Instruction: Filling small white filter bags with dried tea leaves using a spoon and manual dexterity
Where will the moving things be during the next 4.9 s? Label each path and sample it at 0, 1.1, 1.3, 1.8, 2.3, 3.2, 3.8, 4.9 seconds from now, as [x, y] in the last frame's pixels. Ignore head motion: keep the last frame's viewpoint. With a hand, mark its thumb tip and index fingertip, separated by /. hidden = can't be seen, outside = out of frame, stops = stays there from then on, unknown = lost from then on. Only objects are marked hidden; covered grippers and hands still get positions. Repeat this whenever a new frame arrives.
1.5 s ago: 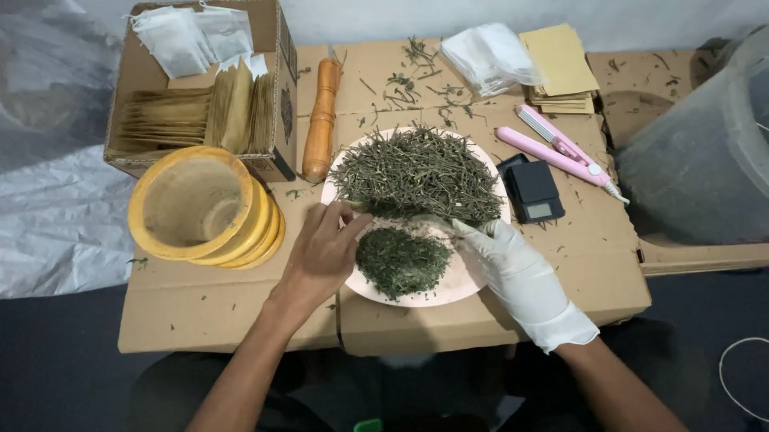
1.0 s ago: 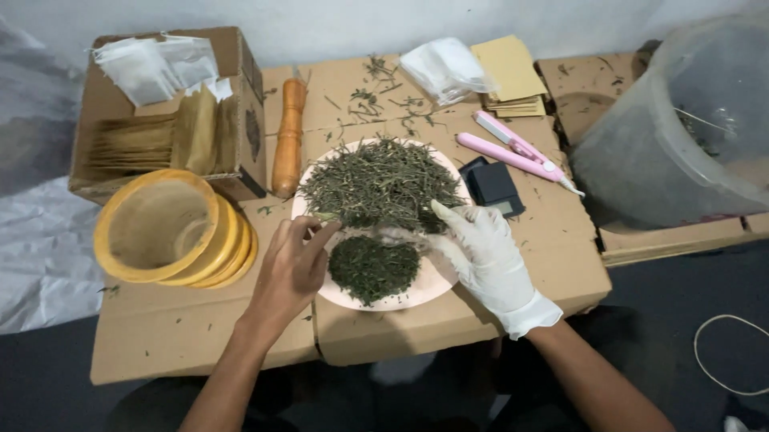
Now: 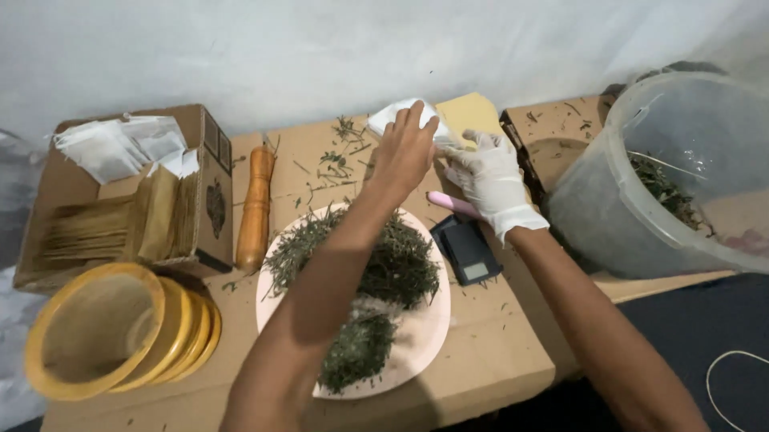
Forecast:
small white filter bag: hidden hidden hidden hidden [432, 129] [399, 262] [357, 313] [350, 316]
clear plastic pack of white filter bags: [408, 122] [410, 129] [411, 129] [411, 130] [414, 134] [399, 152] stops
left hand: [430, 146]/[434, 122] [438, 123]/[446, 122] [435, 129]/[445, 126] [429, 139]/[442, 125] [426, 148]/[434, 128] [367, 287]/[366, 259] [344, 328]/[347, 326] [369, 331]/[371, 332]
right hand: [436, 174]/[432, 153] [450, 171]/[443, 126] [449, 160]/[444, 137] [446, 184]/[447, 150] [455, 142]/[458, 142] [436, 256]/[436, 255] [370, 331]/[366, 313] [368, 329]/[373, 319]

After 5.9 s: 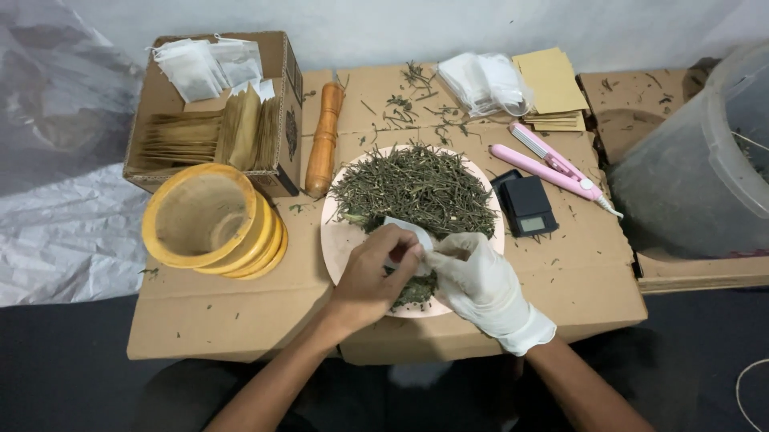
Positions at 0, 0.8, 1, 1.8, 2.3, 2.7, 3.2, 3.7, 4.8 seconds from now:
small white filter bag: [411, 238] [427, 249] [431, 254] [443, 269] [439, 268] [446, 263] [443, 271] [438, 272] [367, 226]
left hand: [421, 250]/[418, 258] [429, 256]/[439, 241] [425, 250]/[436, 242] [439, 269]/[447, 265] [431, 259]/[436, 257] [427, 259]/[441, 247] [435, 267]/[445, 257] [449, 295]/[450, 253] [381, 245]/[373, 203]
right hand: [421, 262]/[425, 264] [437, 276]/[447, 267] [430, 274]/[435, 268] [428, 288]/[424, 276] [423, 287]/[421, 263] [421, 278]/[417, 262] [424, 288]/[416, 270] [419, 288]/[412, 273] [467, 266]/[467, 247]

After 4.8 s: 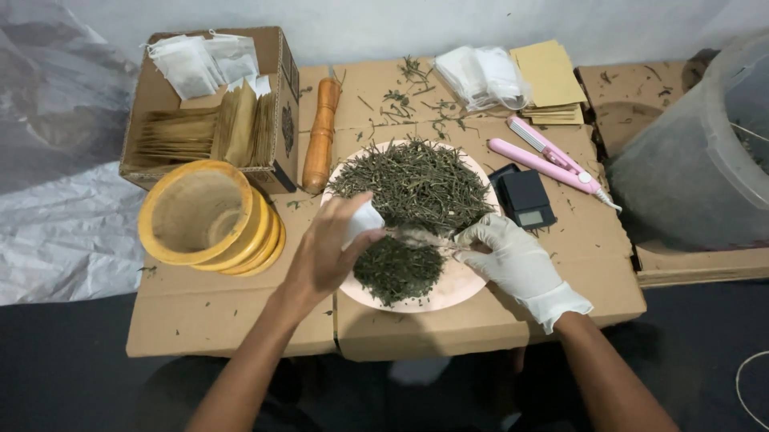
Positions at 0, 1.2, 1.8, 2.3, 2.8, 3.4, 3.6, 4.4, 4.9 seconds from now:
clear plastic spoon: [430, 239] [433, 228] [449, 212] [468, 231] [448, 244] [450, 244] [452, 240] [451, 240] [461, 242]
small white filter bag: [365, 222] [374, 233] [372, 233] [377, 240] [378, 241] [378, 242] [382, 242] [401, 258] [409, 246]
left hand: [380, 240]/[372, 199] [389, 252]/[381, 204] [383, 255]/[372, 206] [388, 259]/[381, 213] [393, 264]/[384, 214] [394, 266]/[386, 217] [397, 266]/[389, 216] [415, 284]/[418, 232] [420, 254]/[429, 231]
right hand: [466, 262]/[466, 243] [472, 245]/[468, 236] [508, 271]/[494, 224] [519, 214]/[508, 211] [480, 226]/[476, 228] [487, 219]/[482, 221] [492, 211]/[483, 217] [493, 211]/[488, 217] [510, 210]/[503, 219]

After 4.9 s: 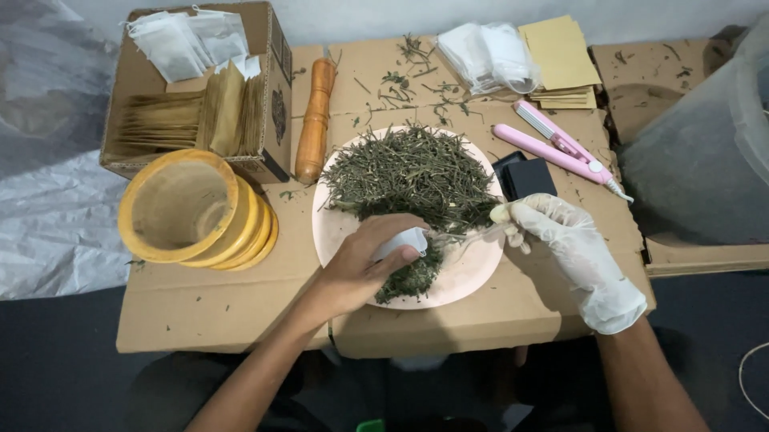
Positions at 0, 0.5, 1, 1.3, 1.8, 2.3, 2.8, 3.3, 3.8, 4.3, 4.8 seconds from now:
clear plastic spoon: [461, 238] [461, 239] [464, 236] [467, 224] [457, 219] [453, 226] [445, 234] [428, 232] [464, 225] [433, 223] [449, 238]
small white filter bag: [405, 242] [415, 249] [415, 187] [409, 216] [406, 232] [410, 236] [421, 240] [411, 226] [394, 222] [378, 229] [381, 229]
left hand: [417, 252]/[427, 226] [424, 254]/[435, 233] [428, 201]/[433, 168] [421, 240]/[422, 193] [421, 257]/[419, 205] [425, 265]/[421, 210] [429, 272]/[432, 216] [420, 248]/[419, 196] [406, 237]/[398, 195] [391, 251]/[381, 203] [392, 251]/[384, 201]
right hand: [515, 202]/[507, 213] [509, 208]/[500, 217] [513, 205]/[505, 213] [530, 191]/[517, 197] [521, 188]/[513, 196] [507, 198]/[501, 202] [483, 220]/[475, 219] [459, 250]/[448, 238] [526, 208]/[509, 212] [479, 212]/[477, 210] [475, 216]/[469, 219]

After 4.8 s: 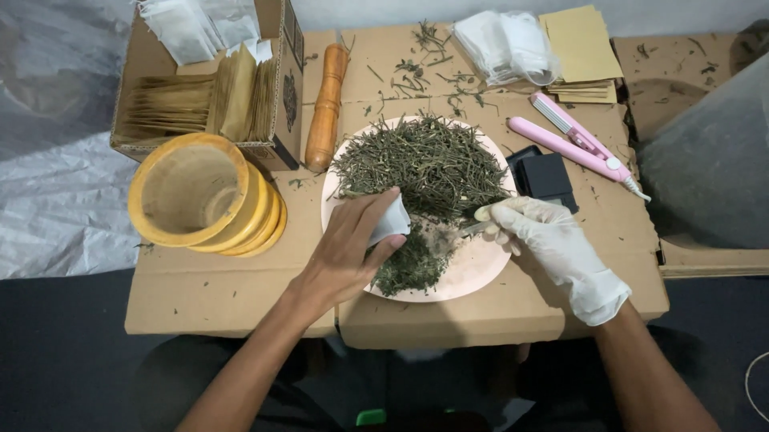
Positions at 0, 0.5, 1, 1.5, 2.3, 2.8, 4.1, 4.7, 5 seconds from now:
clear plastic spoon: [460, 232] [464, 227] [448, 223] [441, 240] [452, 216] [447, 232] [465, 220] [445, 229] [443, 239]
small white filter bag: [392, 220] [397, 223] [405, 232] [408, 229] [384, 212] [380, 211] [391, 224] [408, 238] [412, 238]
left hand: [402, 242]/[396, 192] [405, 247]/[405, 199] [415, 260]/[414, 207] [416, 253]/[413, 207] [395, 234]/[385, 182] [394, 234]/[382, 179] [397, 244]/[396, 198] [416, 264]/[416, 217] [418, 265]/[420, 214]
right hand: [487, 210]/[481, 213] [517, 192]/[504, 197] [501, 197]/[496, 199] [489, 272]/[474, 255] [502, 195]/[493, 195] [486, 206]/[477, 209] [523, 184]/[514, 191] [491, 211]/[483, 208] [484, 232]/[472, 233]

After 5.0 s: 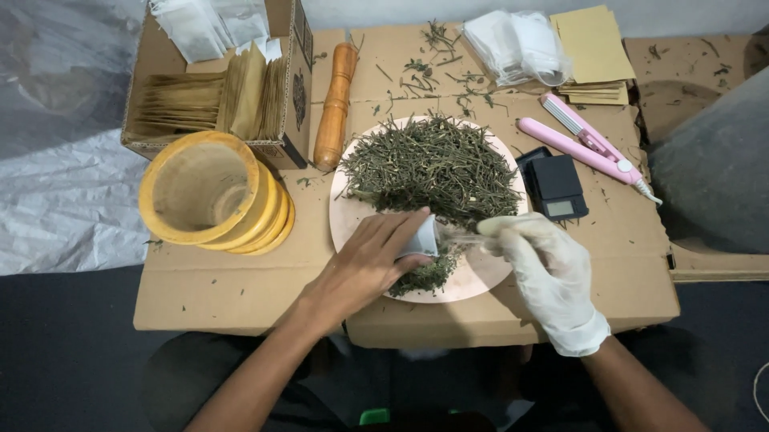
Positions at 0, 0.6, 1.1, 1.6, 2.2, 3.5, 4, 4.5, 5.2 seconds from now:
clear plastic spoon: [454, 239] [449, 230] [441, 229] [457, 244] [488, 231] [472, 221] [453, 232] [444, 244] [461, 217]
small white filter bag: [422, 238] [412, 226] [406, 224] [392, 213] [396, 217] [401, 225] [414, 240] [421, 241] [406, 224]
left hand: [428, 265]/[430, 214] [421, 257]/[418, 204] [415, 250]/[408, 199] [401, 233]/[393, 184] [403, 235]/[400, 190] [409, 243]/[405, 198] [424, 266]/[425, 217] [430, 264]/[430, 221] [414, 245]/[409, 196]
right hand: [495, 232]/[484, 234] [511, 269]/[502, 254] [500, 270]/[491, 250] [520, 208]/[510, 210] [533, 201]/[525, 212] [538, 189]/[526, 193] [505, 213]/[492, 218] [475, 244]/[462, 238] [547, 248]/[524, 248]

